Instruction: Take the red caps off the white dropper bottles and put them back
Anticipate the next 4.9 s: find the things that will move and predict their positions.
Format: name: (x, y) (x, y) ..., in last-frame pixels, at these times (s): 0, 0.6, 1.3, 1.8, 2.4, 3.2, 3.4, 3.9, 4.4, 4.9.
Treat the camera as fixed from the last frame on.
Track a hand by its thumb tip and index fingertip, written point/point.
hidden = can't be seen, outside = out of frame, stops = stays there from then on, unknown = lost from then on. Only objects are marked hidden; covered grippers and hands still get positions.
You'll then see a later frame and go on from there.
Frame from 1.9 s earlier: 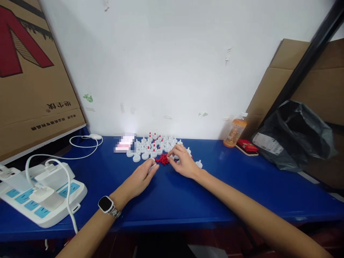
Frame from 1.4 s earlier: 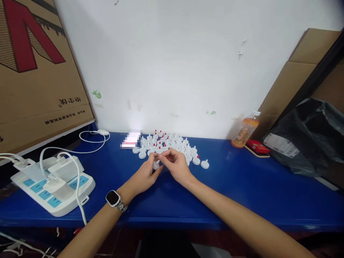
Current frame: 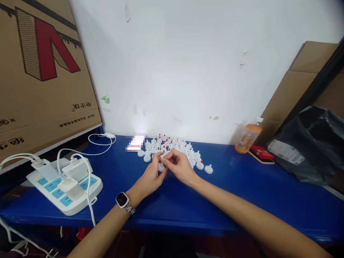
white dropper nozzle: (161, 166) (154, 140) (153, 139) hidden hidden hidden hidden hidden hidden hidden
small red cap: (162, 158) (154, 131) (155, 133) hidden hidden hidden hidden hidden hidden hidden
white dropper nozzle: hidden (160, 161) (160, 161) (168, 164) (166, 166) (167, 168) (168, 168) (167, 168) (166, 136) (158, 141)
small red cap: hidden hidden hidden hidden (173, 158) (171, 161) (169, 160) (166, 161) (167, 131) (159, 136)
left hand: (168, 167)/(165, 153) (159, 166)/(158, 166) (158, 164)/(158, 165) (170, 168)/(172, 160) (170, 170)/(171, 163) (170, 172)/(172, 167) (171, 172)/(170, 170) (170, 171)/(170, 169) (171, 170)/(170, 164) (166, 168)/(165, 166)
right hand: (162, 159)/(166, 162) (155, 132)/(152, 132) (154, 135)/(156, 137) (172, 157)/(172, 161) (174, 159)/(172, 159) (171, 161)/(170, 163) (170, 160)/(170, 161) (167, 161)/(171, 163) (168, 131)/(166, 132) (159, 137)/(158, 136)

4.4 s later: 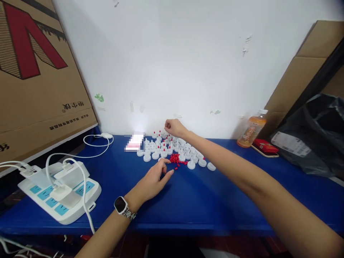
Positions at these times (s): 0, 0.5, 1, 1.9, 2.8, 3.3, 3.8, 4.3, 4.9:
white dropper nozzle: (166, 134) (158, 140) hidden hidden hidden hidden hidden hidden hidden
small red cap: (166, 128) (158, 134) hidden hidden hidden hidden hidden hidden hidden
white dropper nozzle: hidden (161, 161) (162, 161) (164, 166) (160, 163) (160, 161) (161, 160) (162, 164) (164, 134)
small red cap: hidden hidden hidden (175, 168) (163, 154) (162, 154) (164, 153) (165, 157) (165, 128)
left hand: (172, 170)/(171, 163) (167, 168)/(166, 165) (156, 162)/(156, 163) (168, 168)/(169, 165) (164, 165)/(165, 155) (165, 165)/(164, 153) (165, 164)/(165, 153) (166, 167)/(167, 155) (164, 163)/(162, 164)
right hand: (167, 129)/(166, 129) (158, 135)/(157, 134) (161, 156)/(162, 155) (176, 168)/(176, 168) (162, 157)/(165, 161) (162, 157)/(166, 161) (166, 153)/(170, 159) (165, 159)/(170, 163) (165, 131)/(164, 131)

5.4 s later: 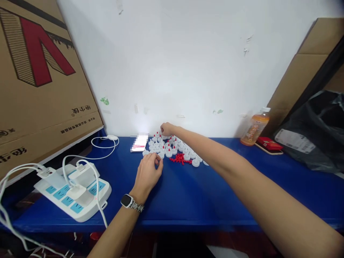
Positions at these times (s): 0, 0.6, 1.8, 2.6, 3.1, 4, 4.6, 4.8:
white dropper nozzle: hidden hidden hidden (169, 165) (169, 167) (172, 166) (171, 165) (170, 152)
small red cap: hidden hidden hidden hidden (180, 163) (176, 160) (171, 158) (171, 144)
left hand: (161, 160)/(161, 162) (159, 160)/(159, 154) (158, 162)/(160, 158) (173, 168)/(174, 163) (173, 169)/(175, 166) (175, 169)/(175, 166) (174, 168)/(175, 158) (172, 165)/(166, 150)
right hand: (165, 136)/(162, 134) (162, 136)/(161, 136) (165, 136)/(163, 134) (177, 157)/(174, 156) (182, 165)/(180, 165) (175, 160)/(176, 159) (172, 159)/(175, 160) (169, 144)/(172, 144)

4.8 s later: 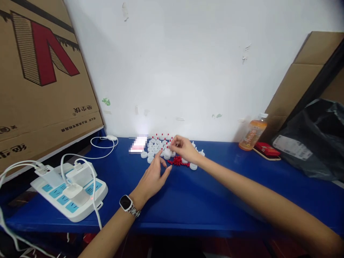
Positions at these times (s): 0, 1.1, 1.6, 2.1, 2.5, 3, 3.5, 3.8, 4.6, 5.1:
white dropper nozzle: (167, 153) (161, 137) (160, 142) hidden hidden hidden hidden hidden hidden hidden
small red cap: (169, 146) (161, 132) (161, 136) hidden hidden hidden hidden hidden hidden hidden
white dropper nozzle: hidden hidden hidden (167, 165) (167, 166) (167, 164) (169, 168) (169, 168) (161, 141) (158, 141)
small red cap: hidden hidden hidden hidden (176, 162) (174, 158) (175, 163) (173, 162) (162, 136) (159, 135)
left hand: (169, 166)/(164, 152) (166, 167)/(166, 169) (166, 166)/(165, 169) (171, 167)/(170, 159) (171, 168)/(171, 165) (171, 168)/(170, 162) (173, 172)/(173, 165) (173, 172)/(174, 165) (170, 173)/(167, 169) (170, 172)/(167, 170)
right hand: (167, 146)/(170, 146) (160, 135)/(160, 134) (161, 140)/(161, 141) (173, 157)/(172, 160) (178, 164)/(178, 164) (177, 158)/(173, 159) (176, 161)/(177, 162) (173, 161)/(175, 164) (163, 136)/(163, 137) (160, 140)/(159, 140)

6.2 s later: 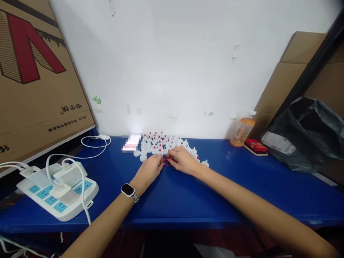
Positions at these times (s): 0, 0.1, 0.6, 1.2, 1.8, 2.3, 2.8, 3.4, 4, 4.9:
white dropper nozzle: hidden hidden hidden (157, 164) (157, 165) (158, 166) (160, 165) (158, 164) (153, 142) (145, 142)
small red cap: hidden hidden hidden hidden (171, 163) (168, 158) (163, 157) (160, 159) (154, 136) (146, 136)
left hand: (163, 163)/(162, 166) (159, 162)/(158, 165) (154, 162)/(152, 166) (161, 166)/(160, 162) (161, 167)/(160, 165) (162, 168)/(161, 167) (164, 167)/(163, 166) (162, 166)/(162, 163) (158, 166)/(156, 171) (151, 161)/(150, 161)
right hand: (169, 161)/(168, 161) (167, 154)/(166, 155) (154, 141)/(153, 143) (169, 160)/(167, 161) (171, 164)/(172, 164) (168, 159)/(169, 159) (164, 156)/(166, 159) (160, 157)/(164, 162) (155, 138)/(154, 139) (147, 138)/(148, 139)

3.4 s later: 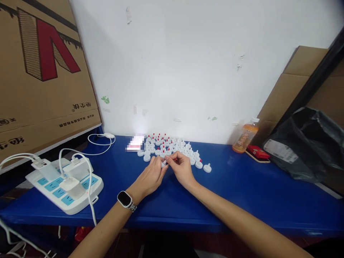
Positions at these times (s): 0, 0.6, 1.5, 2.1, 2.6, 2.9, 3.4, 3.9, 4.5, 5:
white dropper nozzle: (163, 164) (157, 142) (150, 142) hidden hidden hidden hidden hidden hidden hidden
small red cap: (166, 158) (159, 137) (151, 136) hidden hidden hidden hidden hidden hidden hidden
white dropper nozzle: hidden hidden hidden (162, 163) (162, 163) (163, 163) (165, 163) (162, 163) (151, 140) (146, 143)
small red cap: hidden hidden hidden (171, 161) (169, 157) (168, 156) (167, 157) (163, 155) (153, 135) (146, 136)
left hand: (167, 166)/(167, 164) (163, 166)/(161, 171) (157, 160)/(155, 160) (165, 165)/(165, 163) (166, 166)/(165, 163) (167, 166)/(167, 164) (168, 167)/(169, 161) (165, 165)/(167, 157) (158, 165)/(152, 172) (157, 165)/(152, 173)
right hand: (166, 157)/(169, 162) (160, 139)/(159, 140) (153, 138)/(153, 139) (172, 163)/(172, 162) (169, 157)/(169, 159) (168, 157)/(167, 159) (167, 155)/(169, 159) (164, 155)/(166, 163) (154, 138)/(153, 139) (146, 141)/(146, 139)

